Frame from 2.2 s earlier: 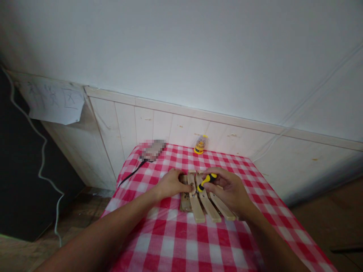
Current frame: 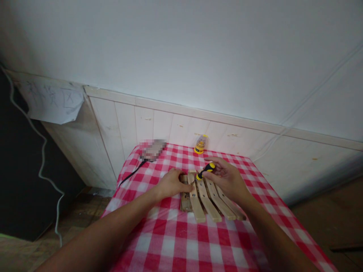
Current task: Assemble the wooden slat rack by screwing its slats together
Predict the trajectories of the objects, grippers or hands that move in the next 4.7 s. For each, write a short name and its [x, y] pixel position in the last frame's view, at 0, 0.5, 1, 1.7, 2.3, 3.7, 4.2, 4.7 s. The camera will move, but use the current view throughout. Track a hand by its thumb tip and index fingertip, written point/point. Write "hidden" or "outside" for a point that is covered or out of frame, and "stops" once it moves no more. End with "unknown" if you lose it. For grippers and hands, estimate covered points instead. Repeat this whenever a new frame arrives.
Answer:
yellow and black screwdriver: [205, 171] [203, 171] [201, 171] [200, 171] [200, 170] [206, 181] [205, 185] [203, 184]
right hand: [202, 172]/[202, 161] [199, 168]/[202, 165] [202, 170]/[195, 159] [199, 171]/[198, 165] [201, 171]/[195, 162] [205, 179]/[202, 172] [205, 184]/[200, 175] [205, 185]/[196, 175]

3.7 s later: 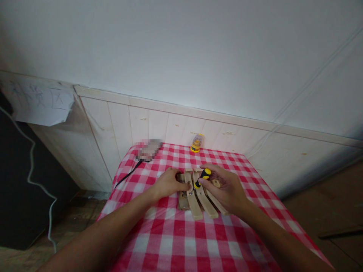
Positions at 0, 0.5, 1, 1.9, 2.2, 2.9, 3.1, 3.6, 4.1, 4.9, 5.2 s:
yellow and black screwdriver: [202, 178] [201, 182] [200, 182] [198, 181] [199, 183] [201, 180] [204, 174] [199, 169] [197, 170] stops
right hand: [201, 177]/[198, 170] [201, 181]/[196, 173] [201, 182]/[192, 173] [198, 181]/[192, 173] [202, 183]/[192, 176] [201, 181]/[197, 173] [202, 175]/[200, 165] [200, 171]/[196, 160] [198, 170]/[190, 160] [194, 169]/[191, 162] [194, 168]/[192, 162]

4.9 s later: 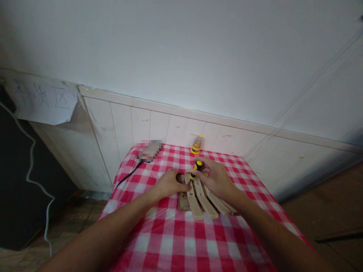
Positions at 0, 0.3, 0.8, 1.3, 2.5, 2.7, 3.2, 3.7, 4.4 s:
yellow and black screwdriver: [196, 169] [196, 169] [202, 171] [204, 180] [202, 183] [201, 184] [200, 185] [201, 183] [202, 182]
right hand: [195, 170]/[192, 163] [194, 170]/[192, 164] [199, 172]/[199, 166] [202, 182]/[198, 173] [198, 183]/[198, 176] [198, 182]/[196, 177] [203, 185]/[194, 175] [201, 185]/[197, 175] [199, 185]/[202, 179]

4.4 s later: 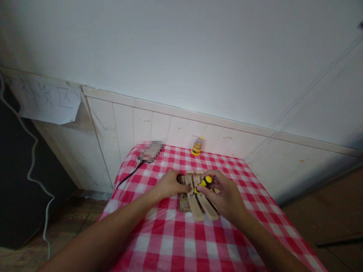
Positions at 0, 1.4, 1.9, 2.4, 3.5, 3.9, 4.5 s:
yellow and black screwdriver: [203, 184] [199, 170] [198, 170] [198, 171] [203, 182] stops
right hand: [200, 186]/[203, 180] [193, 170]/[198, 167] [198, 172]/[192, 161] [196, 171]/[193, 162] [203, 184]/[198, 173] [202, 184]/[199, 176] [200, 184]/[203, 178]

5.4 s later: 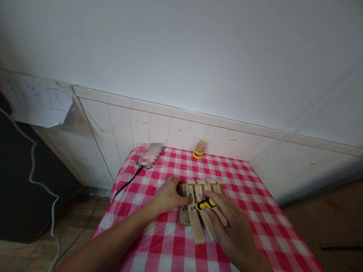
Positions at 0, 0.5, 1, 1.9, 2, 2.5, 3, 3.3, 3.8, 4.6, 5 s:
yellow and black screwdriver: [204, 204] [207, 204] [206, 201] [208, 205] [209, 206] [202, 206] [204, 207] [205, 206] [203, 207] [210, 200] [204, 187]
right hand: [211, 206]/[202, 193] [209, 204]/[208, 195] [211, 203]/[208, 193] [212, 206]/[214, 196] [211, 207]/[214, 197] [208, 208]/[202, 200] [206, 205]/[205, 200] [206, 205]/[206, 201] [210, 212]/[201, 201] [209, 198]/[215, 195] [204, 185]/[206, 181]

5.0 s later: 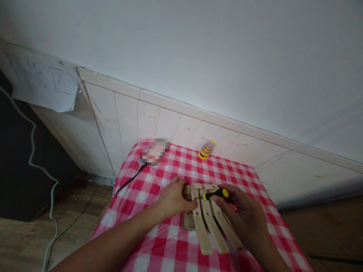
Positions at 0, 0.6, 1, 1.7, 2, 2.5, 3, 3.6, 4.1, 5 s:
yellow and black screwdriver: [214, 194] [209, 193] [211, 193] [210, 191] [209, 191] [211, 191] [209, 194] [210, 191] [217, 207] [216, 213]
right hand: [215, 192]/[216, 188] [212, 193]/[208, 186] [207, 188]/[214, 190] [207, 189]/[206, 186] [211, 192]/[207, 183] [208, 188]/[210, 184] [213, 195]/[204, 187] [208, 189]/[211, 188] [217, 206]/[218, 199] [208, 210]/[221, 210]

